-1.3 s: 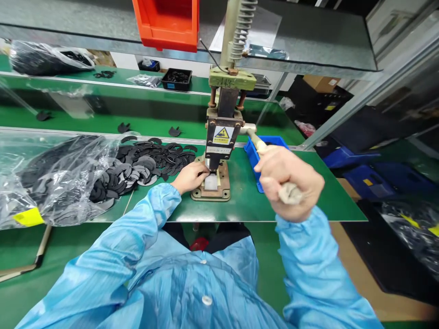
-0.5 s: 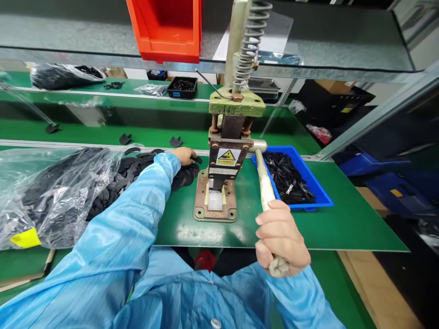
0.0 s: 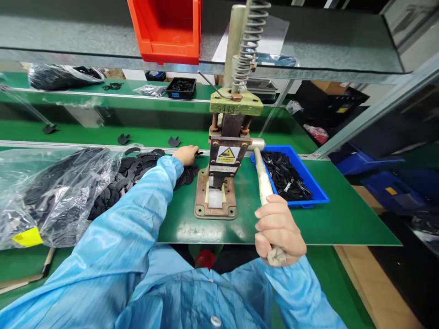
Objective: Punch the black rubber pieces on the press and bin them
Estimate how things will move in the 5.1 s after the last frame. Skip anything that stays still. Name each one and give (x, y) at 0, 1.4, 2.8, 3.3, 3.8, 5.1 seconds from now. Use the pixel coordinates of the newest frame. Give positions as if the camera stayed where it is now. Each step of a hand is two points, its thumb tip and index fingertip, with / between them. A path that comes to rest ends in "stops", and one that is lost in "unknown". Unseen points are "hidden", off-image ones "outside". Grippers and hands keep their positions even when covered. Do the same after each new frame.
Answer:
cream wrapped press lever: (265, 185) (264, 186) (263, 182) (261, 183) (261, 185) (307, 138)
black crescent rubber piece: (198, 154) (206, 187) (214, 189) (214, 189) (214, 189) (208, 189)
black crescent rubber piece: hidden hidden (194, 163) (196, 175) (203, 179) (198, 185)
left hand: (196, 154)/(198, 152) (216, 186)/(209, 184) (191, 167)/(192, 163) (200, 179)/(194, 182) (209, 185)/(204, 184) (207, 188)/(197, 191)
right hand: (257, 233)/(260, 240) (254, 232)/(260, 240) (256, 231)/(258, 237) (255, 230)/(259, 236) (255, 230)/(259, 237) (292, 174)/(329, 139)

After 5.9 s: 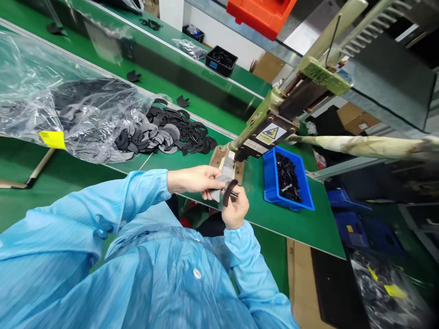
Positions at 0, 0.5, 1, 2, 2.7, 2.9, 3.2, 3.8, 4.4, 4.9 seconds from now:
cream wrapped press lever: (360, 145) (360, 145) (360, 145) (360, 145) (360, 145) (360, 145) (360, 145) (360, 145) (373, 148) (307, 171)
small black hinge part: (233, 194) (228, 186) (229, 184) hidden hidden hidden hidden hidden hidden hidden
black crescent rubber piece: (228, 191) (221, 192) (217, 187) hidden hidden hidden hidden hidden hidden hidden
small black hinge part: hidden hidden hidden hidden (288, 188) (295, 191) (271, 200) (234, 211) (228, 163) (229, 163)
left hand: (232, 186)/(219, 186) (225, 185)/(211, 186) (225, 175)/(217, 176) (214, 121)/(211, 133) (205, 173)/(199, 175) (204, 173)/(199, 175) (216, 187)/(213, 188) (228, 216)/(233, 213) (222, 160)/(225, 160) (225, 164)/(228, 165)
right hand: (224, 192)/(224, 190) (223, 194)/(221, 190) (232, 193)/(232, 185) (248, 199)/(243, 195) (287, 186)/(291, 185) (293, 186)/(296, 185) (279, 202)/(276, 199) (235, 214)/(234, 210) (413, 181)/(426, 139) (297, 196)/(296, 202)

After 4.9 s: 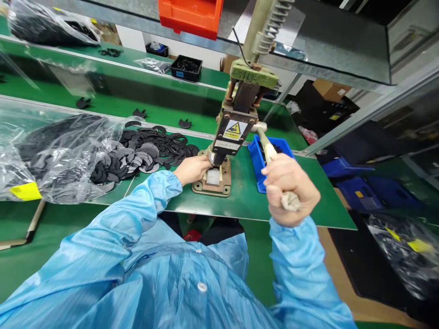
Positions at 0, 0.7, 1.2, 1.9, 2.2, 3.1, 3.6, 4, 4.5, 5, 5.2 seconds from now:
cream wrapped press lever: (272, 159) (264, 160) stops
black crescent rubber piece: hidden hidden (192, 160) (204, 167) (209, 167) (214, 168) stops
black crescent rubber piece: hidden hidden hidden hidden hidden hidden hidden hidden (191, 150) (189, 158) (197, 166)
right hand: (267, 187)/(270, 193) (252, 196)/(256, 202) stops

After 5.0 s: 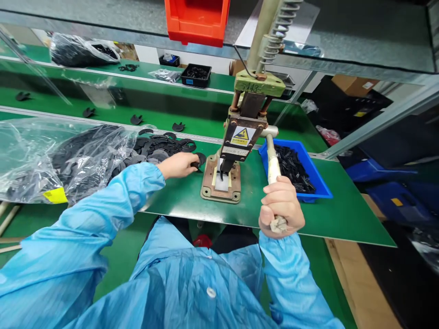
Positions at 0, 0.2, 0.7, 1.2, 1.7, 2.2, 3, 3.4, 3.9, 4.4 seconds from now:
cream wrapped press lever: (274, 168) (272, 168) (271, 167) (271, 168) (314, 141) (340, 124) stops
black crescent rubber piece: (222, 174) (222, 174) (222, 174) (222, 174) (220, 172) (217, 197) (210, 206) (210, 213) (199, 173) (205, 128)
black crescent rubber piece: (197, 164) (204, 171) (214, 165) (214, 166) (213, 166) (208, 186) (212, 190) (217, 195) (197, 163) (204, 128)
left hand: (196, 169)/(199, 165) (204, 174)/(201, 175) (218, 170)/(213, 170) (219, 171)/(212, 170) (218, 170)/(211, 172) (215, 192)/(206, 195) (214, 192)/(207, 191) (217, 198)/(203, 209) (203, 165)/(198, 172) (205, 124)/(204, 129)
right hand: (263, 205)/(265, 211) (261, 205)/(265, 211) (263, 203)/(265, 210) (263, 204)/(266, 209) (313, 158)/(343, 133) (217, 200)/(223, 192) (220, 206)/(219, 200) (221, 209)/(220, 202) (242, 201)/(242, 193) (252, 203)/(250, 199)

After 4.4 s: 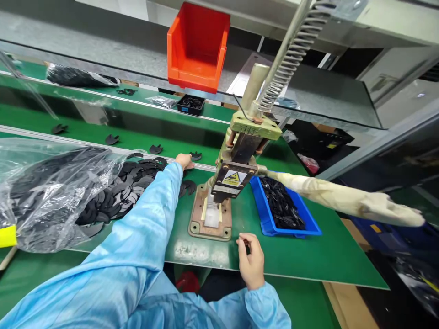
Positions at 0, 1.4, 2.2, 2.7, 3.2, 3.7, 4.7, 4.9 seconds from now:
cream wrapped press lever: (333, 195) (333, 195) (333, 195) (333, 195) (295, 230) (263, 218) stops
black crescent rubber piece: (195, 157) (176, 166) stops
small black hinge part: hidden (262, 224) (212, 262) (202, 217) (210, 204) (209, 203) hidden hidden
left hand: (196, 152)/(195, 156) (188, 233)/(184, 241) (209, 269)/(209, 265) (202, 217)/(199, 214) (206, 206)/(210, 207) (200, 201)/(205, 199) unknown
right hand: (242, 242)/(240, 237) (273, 227)/(266, 220) (218, 263)/(212, 254) (267, 229)/(270, 214) (341, 253)/(310, 233) (253, 266)/(256, 275) stops

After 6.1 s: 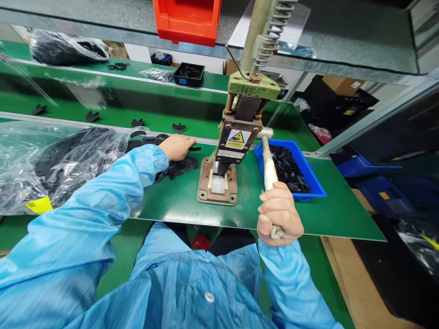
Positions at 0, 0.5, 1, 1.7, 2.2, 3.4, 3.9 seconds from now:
black crescent rubber piece: (195, 149) (194, 177) (212, 169) (216, 170) (218, 177) stops
black crescent rubber piece: hidden hidden hidden hidden hidden (194, 152) (193, 168)
left hand: (188, 150)/(193, 148) (197, 180)/(190, 182) (215, 173)/(208, 173) (223, 176)/(218, 173) (189, 165)/(195, 158) (188, 154)/(193, 151) (193, 174)/(192, 174)

